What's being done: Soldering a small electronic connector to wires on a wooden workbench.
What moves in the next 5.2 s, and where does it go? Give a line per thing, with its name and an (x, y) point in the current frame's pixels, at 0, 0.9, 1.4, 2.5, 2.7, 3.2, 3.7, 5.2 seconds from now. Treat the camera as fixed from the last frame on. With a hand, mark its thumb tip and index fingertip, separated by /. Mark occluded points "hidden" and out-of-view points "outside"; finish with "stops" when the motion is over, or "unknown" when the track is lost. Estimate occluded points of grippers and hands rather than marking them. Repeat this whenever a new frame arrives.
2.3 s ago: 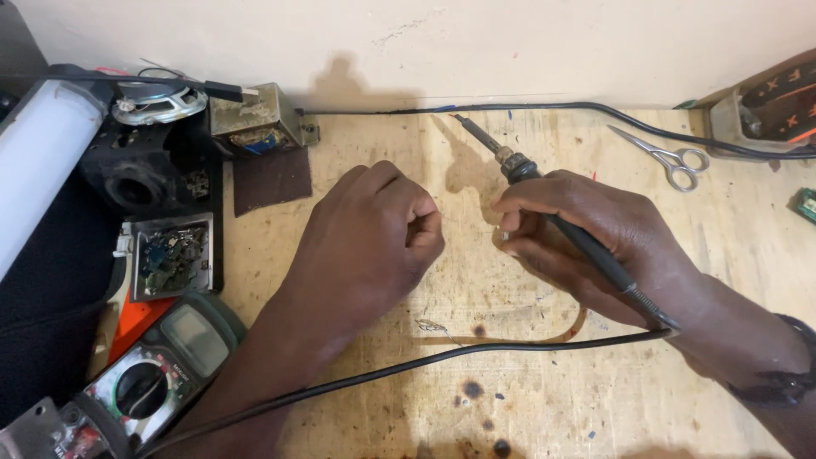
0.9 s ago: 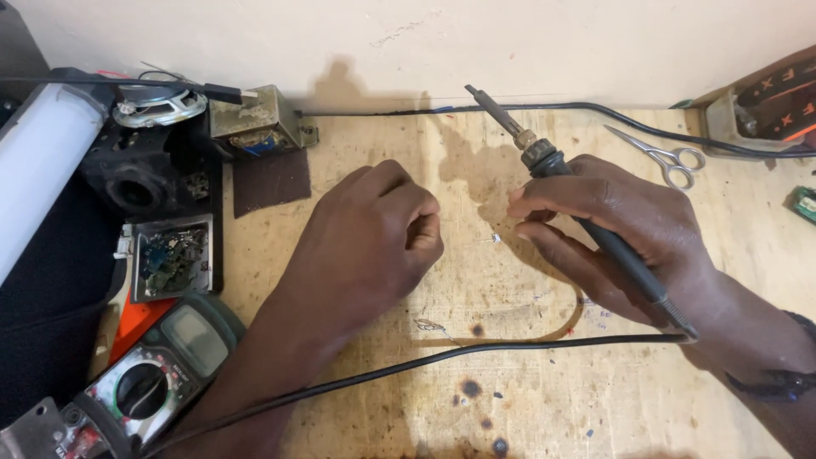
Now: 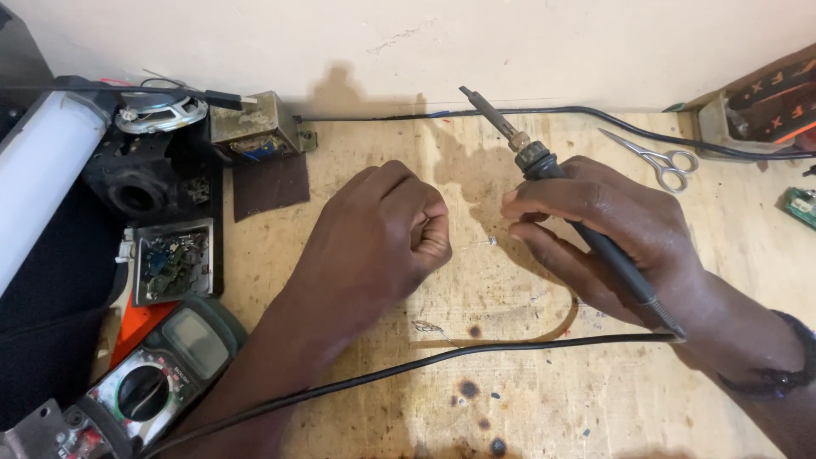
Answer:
black soldering iron: (570, 208) (560, 209) (559, 209) (648, 174) (664, 167) (663, 183) (561, 209) (571, 201)
thin short wire strand: hidden (491, 221) (493, 225) (467, 229) (468, 230) (475, 231) (489, 233) (472, 236)
left hand: (427, 223)/(432, 218) (487, 243)/(480, 201) (483, 233)/(484, 223) (452, 228)/(460, 227) (460, 229)/(463, 229) (463, 237)/(467, 237) (479, 237)/(482, 229) (458, 246)/(457, 255)
right hand: (515, 235)/(514, 203) (505, 234)/(503, 207) (507, 234)/(505, 208) (609, 180)/(604, 138) (600, 171)/(610, 153) (610, 183)/(618, 162) (514, 241)/(511, 210) (551, 232)/(519, 182)

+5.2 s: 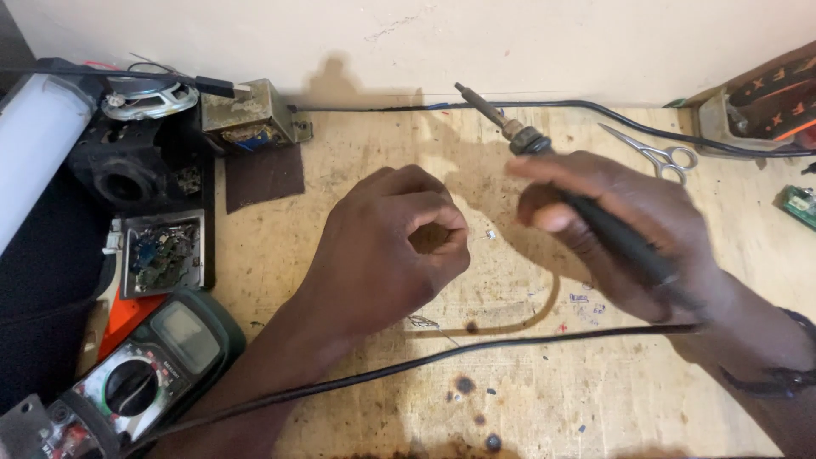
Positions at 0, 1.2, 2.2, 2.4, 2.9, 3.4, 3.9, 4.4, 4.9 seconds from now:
black soldering iron: (574, 195) (656, 174) (645, 196) stops
right hand: (553, 227)/(521, 175) (582, 184)/(604, 172) (564, 203)/(592, 188) (565, 199)/(594, 184) (562, 195)/(593, 185) (560, 198)/(592, 184) (559, 195)/(588, 192) (554, 200)/(584, 187) (560, 197)/(590, 184)

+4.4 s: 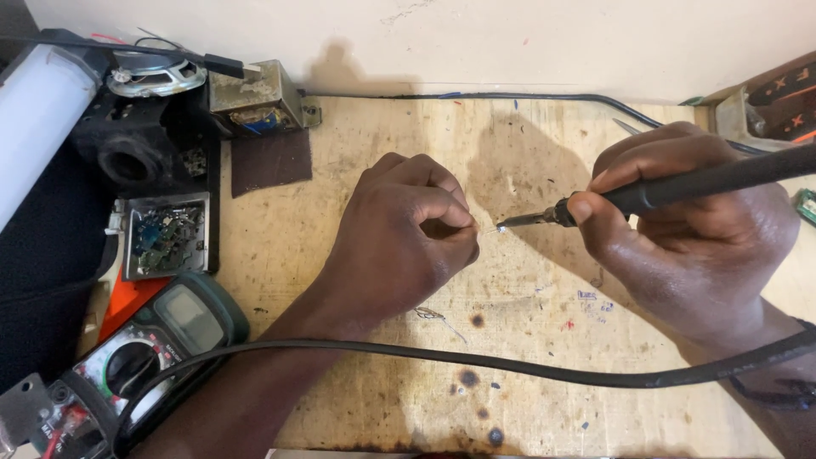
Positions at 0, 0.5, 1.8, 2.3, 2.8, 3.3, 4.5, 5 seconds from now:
black soldering iron: (660, 193) (664, 192) (662, 193) (661, 195) (659, 197) (657, 201) (662, 207) (662, 211)
right hand: (570, 195)/(602, 182) (576, 192)/(609, 179) (572, 194)/(605, 181) (571, 197)/(600, 186) (573, 195)/(601, 183) (570, 205)/(593, 199) (575, 206)/(604, 202) (578, 205)/(607, 201)

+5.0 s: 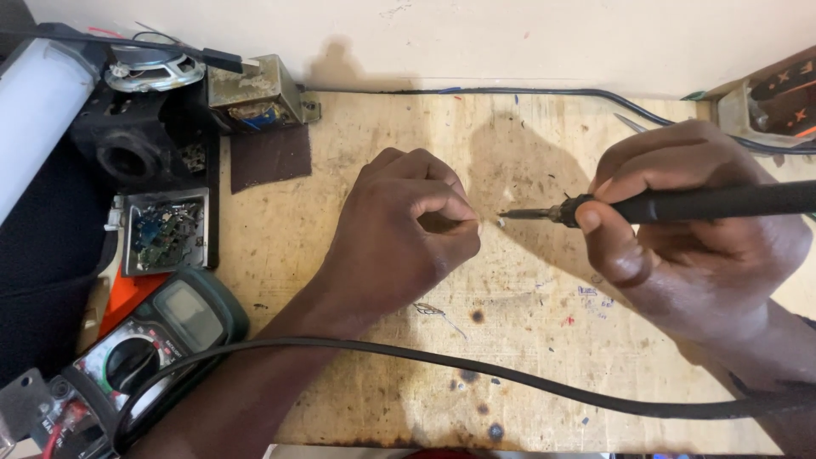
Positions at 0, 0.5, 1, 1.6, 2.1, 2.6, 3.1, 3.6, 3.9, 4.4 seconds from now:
right hand: (578, 199)/(607, 195) (577, 206)/(608, 189) (580, 196)/(616, 178) (575, 199)/(609, 179) (571, 203)/(604, 183) stops

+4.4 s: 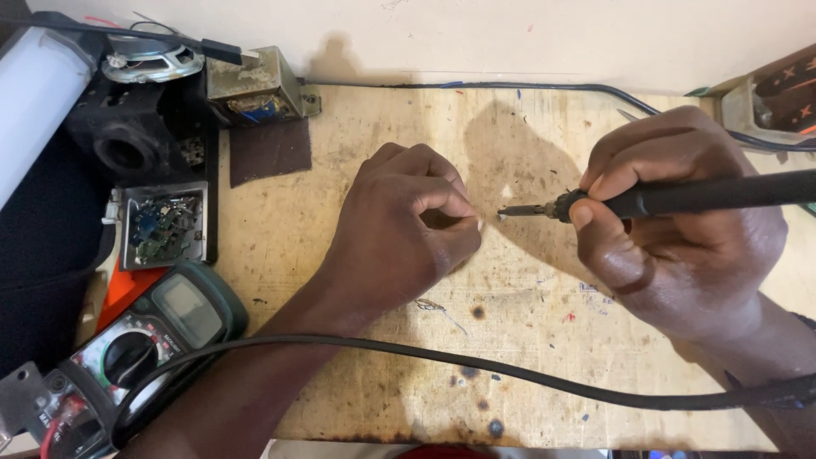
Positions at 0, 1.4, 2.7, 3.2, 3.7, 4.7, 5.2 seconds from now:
black soldering iron: (658, 199) (654, 212) (615, 200) (622, 169) (630, 169) (620, 179) (618, 180)
left hand: (473, 226)/(473, 232) (473, 226)/(473, 231) (471, 219)/(470, 233) (518, 270)/(524, 267) (492, 258)/(497, 253) (481, 246)/(488, 247) (479, 244)/(490, 242)
right hand: (572, 206)/(608, 184) (568, 211)/(587, 199) (557, 202)/(561, 167) (562, 208)/(555, 177) (575, 213)/(564, 174) (565, 207)/(554, 179) (562, 214)/(554, 181)

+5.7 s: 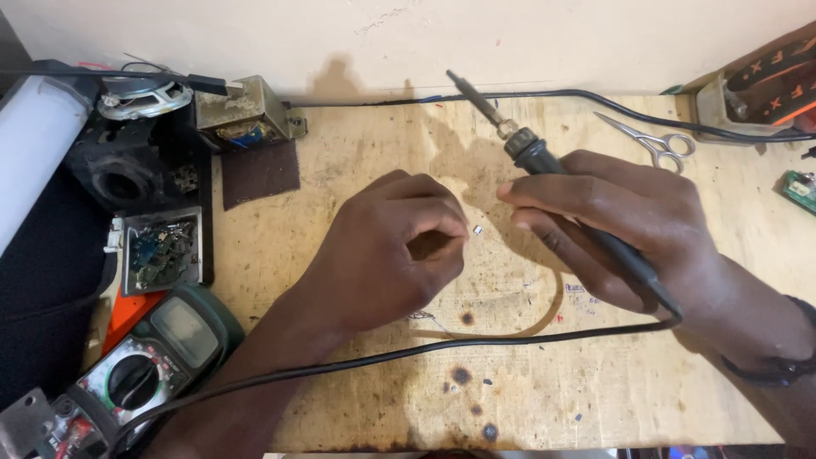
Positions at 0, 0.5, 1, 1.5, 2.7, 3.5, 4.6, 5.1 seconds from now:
black soldering iron: (565, 189) (507, 200) (503, 196) (533, 161) (537, 155) (588, 146) (652, 155) (628, 194)
thin short wire strand: hidden hidden hidden (451, 215) (481, 202) hidden hidden hidden
tangled piece of solder wire: (421, 315) (421, 315) (421, 315) (421, 315) (421, 315) hidden (426, 203) (436, 200)
left hand: (460, 246)/(466, 246) (445, 249)/(440, 260) (436, 233)/(418, 246) (433, 219)/(444, 232) (475, 209)/(470, 198) (422, 282)/(431, 300) (417, 215)/(417, 207) (421, 216)/(422, 220)
right hand: (529, 228)/(512, 196) (485, 226)/(461, 206) (481, 232)/(457, 208) (495, 211)/(478, 168) (492, 208)/(488, 164) (548, 179)/(533, 151) (615, 150)/(584, 132) (585, 187)/(556, 182)

